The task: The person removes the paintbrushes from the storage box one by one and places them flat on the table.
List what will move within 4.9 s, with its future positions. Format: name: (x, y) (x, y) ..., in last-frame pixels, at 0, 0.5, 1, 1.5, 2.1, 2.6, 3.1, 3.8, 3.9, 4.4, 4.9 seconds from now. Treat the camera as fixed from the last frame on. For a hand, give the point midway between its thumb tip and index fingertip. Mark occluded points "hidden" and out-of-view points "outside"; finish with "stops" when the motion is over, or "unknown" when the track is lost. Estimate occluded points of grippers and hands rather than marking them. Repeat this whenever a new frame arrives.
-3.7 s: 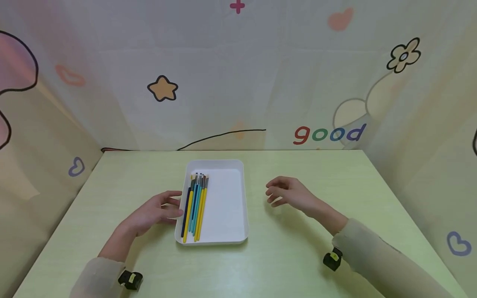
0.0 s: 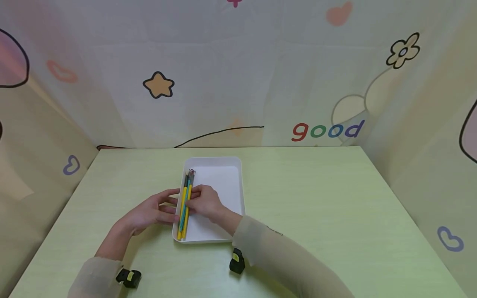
thin yellow paintbrush with brown bristles: (189, 204) (192, 204) (197, 204) (205, 202) (221, 199) (236, 196) (253, 197) (253, 202) stops
right hand: (193, 195) (197, 194) (201, 193) (208, 189) (223, 188) (236, 185) (252, 186) (253, 192) (253, 193) (255, 195) (254, 197)

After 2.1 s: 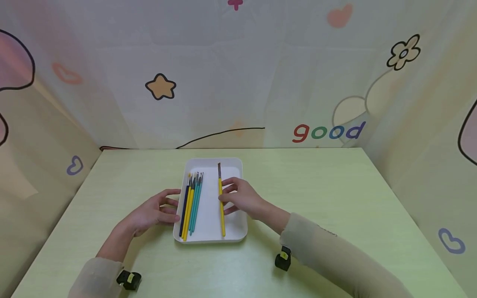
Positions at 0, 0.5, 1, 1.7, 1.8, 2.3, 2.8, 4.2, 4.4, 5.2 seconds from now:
thin yellow paintbrush with brown bristles: (221, 199) (236, 197) (253, 198) (253, 203) stops
right hand: (223, 188) (237, 186) (253, 186) (254, 193) (254, 194) (255, 195) (255, 197) (249, 176) (240, 176) (213, 196)

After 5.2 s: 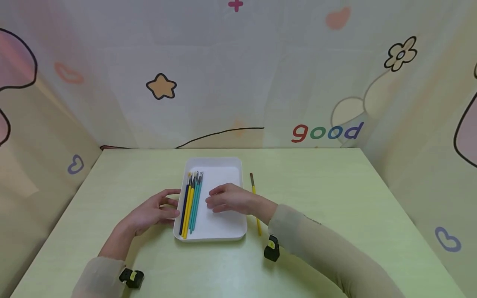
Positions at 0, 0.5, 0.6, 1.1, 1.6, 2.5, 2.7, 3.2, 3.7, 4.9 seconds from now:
teal paintbrush: (198, 201) (198, 201) (197, 201) (191, 200) (190, 201) (192, 202) (193, 201) (200, 196) (206, 198) (227, 195)
right hand: (213, 195) (206, 191) (205, 191) (199, 192) (196, 196) (196, 195) (196, 194) (204, 189) (210, 190) (230, 187)

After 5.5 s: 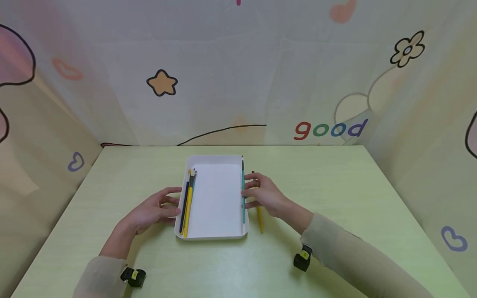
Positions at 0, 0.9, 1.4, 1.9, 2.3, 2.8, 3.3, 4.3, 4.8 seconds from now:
teal paintbrush: (243, 190) (268, 192) (273, 195) (273, 197) stops
right hand: (245, 182) (268, 185) (272, 188) (272, 191) (273, 192) (273, 193) (272, 194) (271, 192) (255, 184)

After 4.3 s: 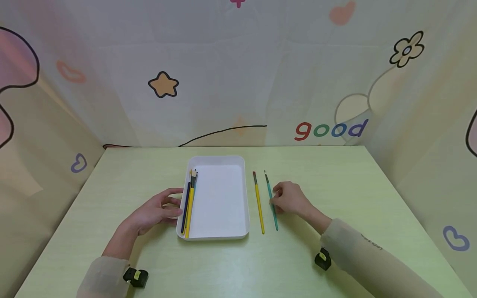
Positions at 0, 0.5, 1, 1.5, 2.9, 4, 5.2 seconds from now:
thick yellow paintbrush with pale bristles: (190, 204) (190, 204) (190, 204) (190, 204) hidden (191, 203) (210, 199)
right hand: (272, 193) (256, 184) (231, 190) (214, 195) unknown

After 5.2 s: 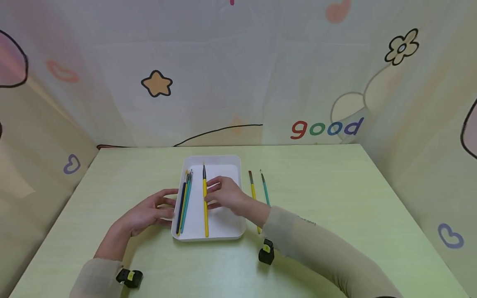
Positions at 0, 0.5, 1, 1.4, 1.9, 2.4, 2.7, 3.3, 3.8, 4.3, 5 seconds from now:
thick yellow paintbrush with pale bristles: (205, 199) (215, 194) (235, 189) (248, 191) (267, 195) (277, 198) stops
right hand: (210, 189) (219, 185) (237, 181) (250, 182) (266, 185) (275, 188) (277, 189) (278, 190) (278, 191) (278, 191) (276, 183)

